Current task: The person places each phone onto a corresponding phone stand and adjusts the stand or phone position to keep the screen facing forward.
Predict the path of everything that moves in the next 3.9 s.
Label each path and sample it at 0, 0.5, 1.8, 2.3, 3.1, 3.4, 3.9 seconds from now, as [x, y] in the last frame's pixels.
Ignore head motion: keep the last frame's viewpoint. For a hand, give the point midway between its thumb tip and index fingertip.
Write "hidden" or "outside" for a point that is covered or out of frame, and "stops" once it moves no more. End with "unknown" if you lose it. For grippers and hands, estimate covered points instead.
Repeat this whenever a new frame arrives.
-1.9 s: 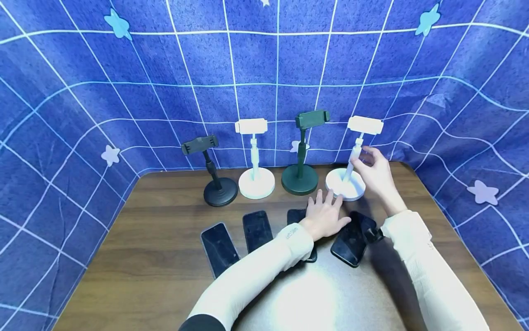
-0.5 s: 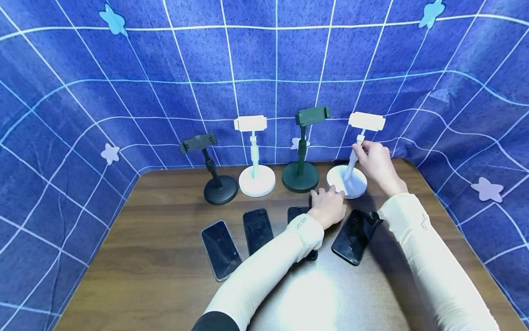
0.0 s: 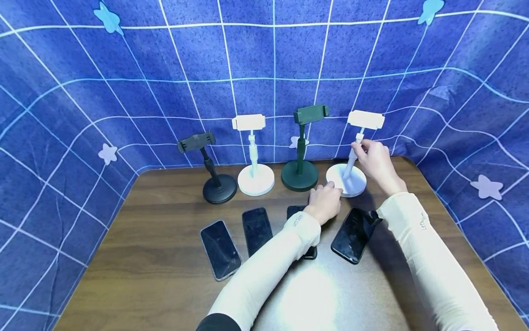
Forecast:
white phone stand: [353, 157] [352, 158] [351, 162] [350, 165] [356, 169] [359, 170] [362, 174]
left hand: [335, 197] [332, 195] [332, 195] [333, 198] [336, 204] [339, 208] [341, 212]
right hand: [351, 149] [349, 150] [347, 155] [349, 159] [353, 161] [356, 164] [359, 166]

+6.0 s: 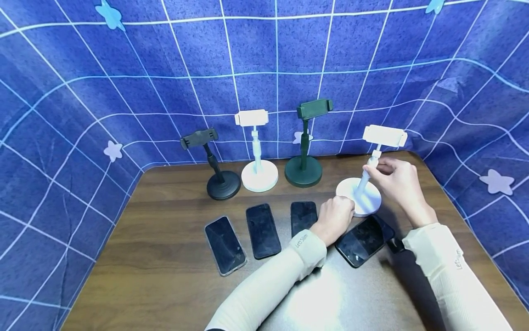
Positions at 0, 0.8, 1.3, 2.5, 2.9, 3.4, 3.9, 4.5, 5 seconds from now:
left hand: [346, 213] [345, 213] [345, 215] [348, 224] [349, 231] [343, 223] [342, 232] [337, 247] [339, 248]
right hand: [364, 165] [364, 166] [363, 166] [362, 173] [367, 178] [373, 187] [378, 200] [379, 211] [378, 224]

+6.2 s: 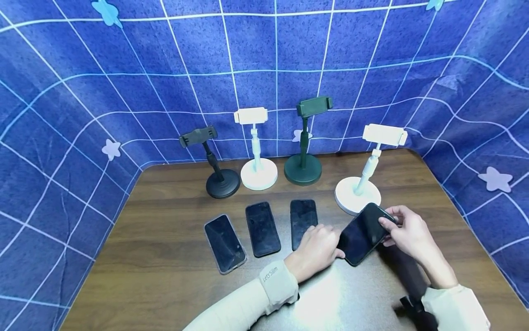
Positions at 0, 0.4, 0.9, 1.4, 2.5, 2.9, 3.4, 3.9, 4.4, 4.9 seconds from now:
black smartphone: [366, 234] [363, 231] [364, 228] [364, 220] [367, 189] [372, 182] [383, 164] [390, 148] [395, 135] [392, 134]
left hand: [337, 247] [338, 247] [344, 246] [346, 237] [351, 210] [353, 201] [360, 185] [356, 175] [353, 151] [359, 132]
right hand: [376, 215] [372, 211] [373, 208] [373, 207] [360, 213] [363, 208] [375, 192] [381, 174] [385, 163] [383, 159]

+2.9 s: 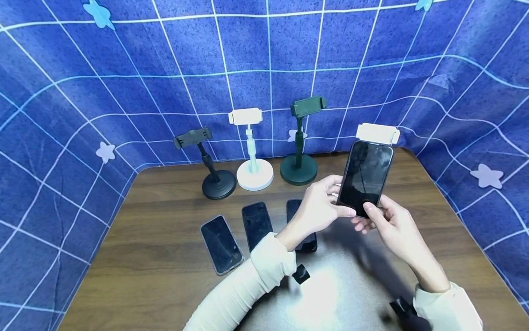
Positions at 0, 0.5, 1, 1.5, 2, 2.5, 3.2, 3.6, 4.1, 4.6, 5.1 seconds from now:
black smartphone: [365, 178] [375, 161] [382, 145] [386, 132] [384, 131] stops
left hand: [347, 198] [354, 182] [350, 172] [346, 148] [352, 130] [365, 126] stops
right hand: [357, 204] [368, 188] [374, 170] [377, 159] [375, 156] [375, 154] [376, 155] [398, 141] [390, 133] [393, 135] [392, 138]

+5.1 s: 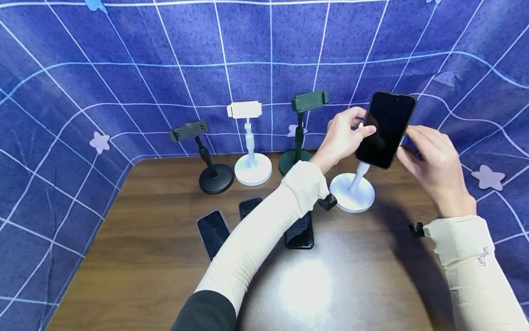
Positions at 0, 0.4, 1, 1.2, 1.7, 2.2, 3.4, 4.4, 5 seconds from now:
left hand: [367, 122] [368, 123] [368, 123] [370, 123] [368, 122] [362, 127] [362, 129] [363, 133] [356, 157]
right hand: [396, 138] [400, 140] [400, 139] [402, 140] [396, 140] [395, 143] [394, 142] [388, 151] [374, 167]

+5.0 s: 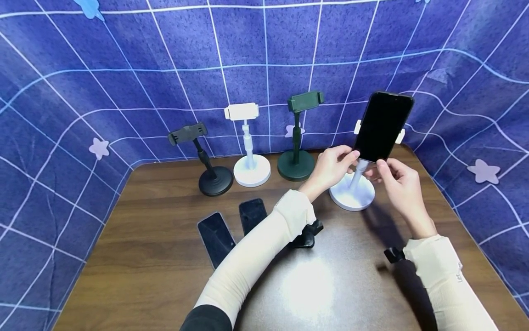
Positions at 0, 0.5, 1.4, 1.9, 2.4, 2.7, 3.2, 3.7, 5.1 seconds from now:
left hand: [353, 155] [351, 162] [310, 162] [290, 149] [286, 133] [288, 129] [293, 128] [292, 128] [296, 134]
right hand: [371, 164] [365, 168] [347, 170] [323, 174] [309, 166] [305, 164] [301, 171] [299, 174] [298, 182]

